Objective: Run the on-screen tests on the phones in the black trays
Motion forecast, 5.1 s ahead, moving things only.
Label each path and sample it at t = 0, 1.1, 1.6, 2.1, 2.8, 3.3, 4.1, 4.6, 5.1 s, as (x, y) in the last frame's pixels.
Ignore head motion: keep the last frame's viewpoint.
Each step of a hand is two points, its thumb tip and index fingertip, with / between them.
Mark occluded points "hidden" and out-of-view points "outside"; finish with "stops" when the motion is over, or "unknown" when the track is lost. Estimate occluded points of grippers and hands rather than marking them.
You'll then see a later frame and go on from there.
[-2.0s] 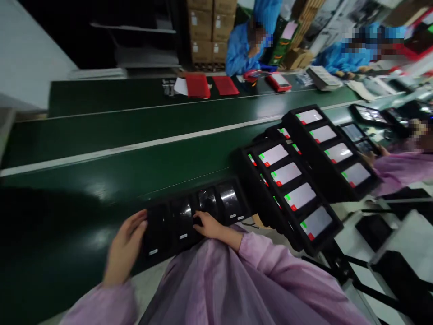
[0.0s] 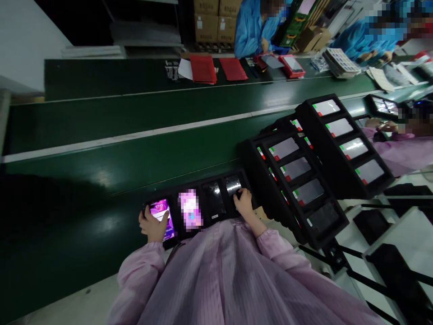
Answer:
left hand: (164, 208)/(143, 205) (156, 214)/(147, 211) unknown
right hand: (234, 196)/(236, 193) (204, 216)/(198, 207) (233, 204)/(230, 199) (220, 209)/(215, 204) (219, 216)/(213, 213) (199, 227)/(197, 228) (195, 217)/(188, 213) (200, 209)/(194, 204) (233, 200)/(228, 198)

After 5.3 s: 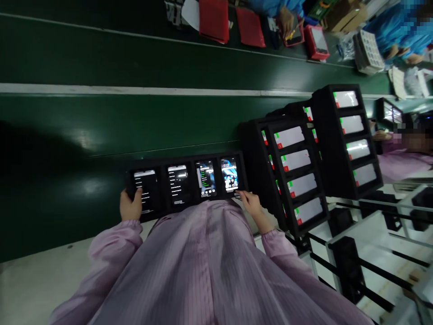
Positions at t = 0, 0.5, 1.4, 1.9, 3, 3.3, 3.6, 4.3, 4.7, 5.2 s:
left hand: (137, 187)/(132, 187) (136, 187)/(130, 187) (136, 187)/(131, 186) (136, 188)/(130, 187) (134, 182)/(134, 184) (139, 178)/(136, 182) (131, 183)/(133, 185) (131, 185)/(132, 184) (131, 185)/(131, 184) (132, 194)/(130, 184)
right hand: (238, 191)/(233, 191) (236, 185)/(231, 181) (209, 185)/(204, 180) (233, 176)/(229, 171) (181, 182)/(177, 177) (188, 182)/(184, 175) (188, 184)/(184, 179) (183, 181)/(181, 176) (183, 178)/(180, 173) (189, 182)/(184, 177)

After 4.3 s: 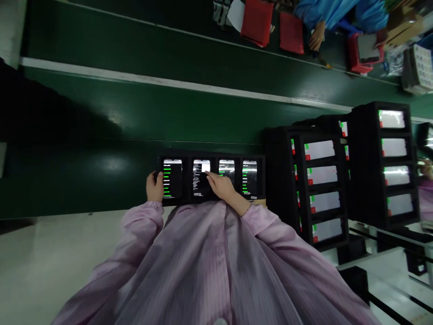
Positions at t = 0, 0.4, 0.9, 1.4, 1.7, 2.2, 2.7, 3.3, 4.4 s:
right hand: (206, 177)/(203, 172) (206, 174)/(202, 168) (210, 179)/(206, 173) (210, 179)/(205, 173) (209, 180)/(203, 173) (228, 180)/(224, 173) (250, 180)/(245, 173) (223, 198)/(219, 191) (202, 201)/(197, 194)

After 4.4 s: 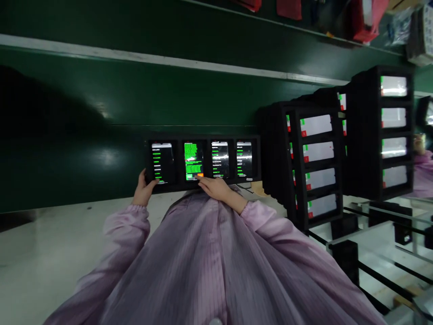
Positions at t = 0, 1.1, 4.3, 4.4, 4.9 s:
black tray with four phones: (206, 163) (205, 163) hidden (334, 168) (336, 165)
left hand: (156, 176)/(146, 166) (154, 174)/(147, 167) (181, 153)/(165, 142) (182, 157)/(163, 142) (174, 158)/(148, 144)
right hand: (196, 184)/(191, 178) (206, 183)/(201, 180) unknown

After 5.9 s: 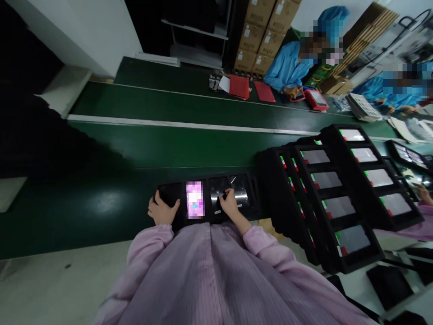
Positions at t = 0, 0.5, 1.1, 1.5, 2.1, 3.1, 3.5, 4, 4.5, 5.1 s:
black tray with four phones: (206, 199) (206, 199) (206, 199) (206, 199) (206, 199) (217, 195) stops
left hand: (175, 197)/(154, 191) (156, 206)/(152, 206) (160, 214)/(154, 210) (156, 204)/(154, 205) (152, 206)/(155, 208) (168, 200)/(167, 199) (177, 214)/(167, 203) (180, 214)/(165, 200) stops
right hand: (218, 197)/(222, 191) (242, 194)/(243, 189) (235, 195)/(234, 189) (203, 205)/(199, 193) (232, 199)/(229, 193) (255, 191)/(256, 190) (214, 219)/(209, 218) (212, 206)/(206, 201) (207, 202)/(202, 201) (211, 200)/(206, 197)

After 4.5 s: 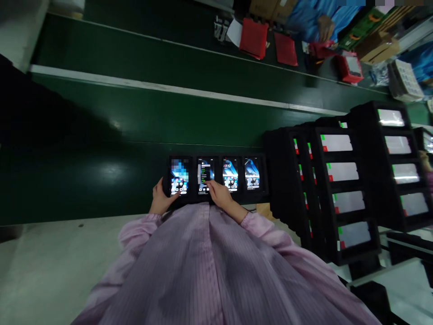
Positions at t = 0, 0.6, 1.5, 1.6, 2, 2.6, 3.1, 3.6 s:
left hand: (179, 191)/(162, 177) (180, 193)/(162, 175) (177, 183)/(163, 173) (177, 179)/(163, 171) (169, 177)/(162, 170) stops
right hand: (206, 184)/(201, 183) (210, 183)/(205, 178) (207, 185)/(204, 182) (207, 185)/(203, 183) (212, 186)/(208, 185) (234, 195)/(229, 189) (229, 188)/(226, 180) (238, 186)/(235, 179)

